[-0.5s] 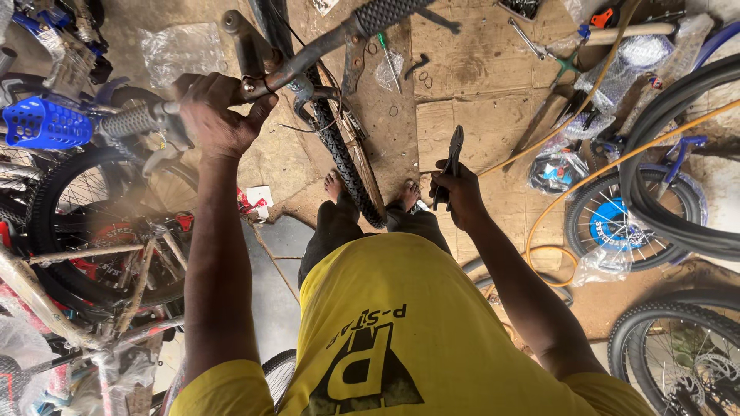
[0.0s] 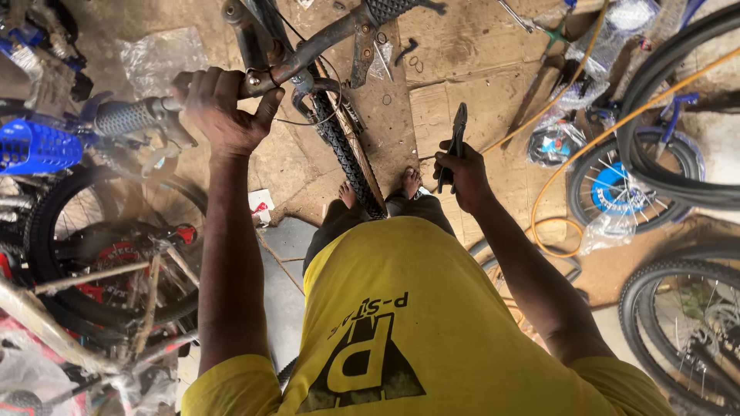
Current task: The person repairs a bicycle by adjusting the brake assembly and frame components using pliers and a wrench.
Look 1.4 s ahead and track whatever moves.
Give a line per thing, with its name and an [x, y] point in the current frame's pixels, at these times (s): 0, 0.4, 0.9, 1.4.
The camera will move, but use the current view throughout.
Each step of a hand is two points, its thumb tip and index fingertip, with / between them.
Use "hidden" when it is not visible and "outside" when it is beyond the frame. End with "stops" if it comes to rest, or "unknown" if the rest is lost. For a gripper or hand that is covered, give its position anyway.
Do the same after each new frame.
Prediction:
rusty black bicycle: [303, 88] [290, 96] [286, 92] [353, 89]
black pliers: [454, 142] [445, 186] [482, 200] [525, 171]
left hand: [282, 88]/[245, 91] [278, 89]/[245, 75] [274, 105]/[242, 71] [337, 131]/[318, 128]
right hand: [440, 157]/[441, 148] [430, 192]/[432, 187] [456, 203]/[461, 199] [516, 181]/[515, 173]

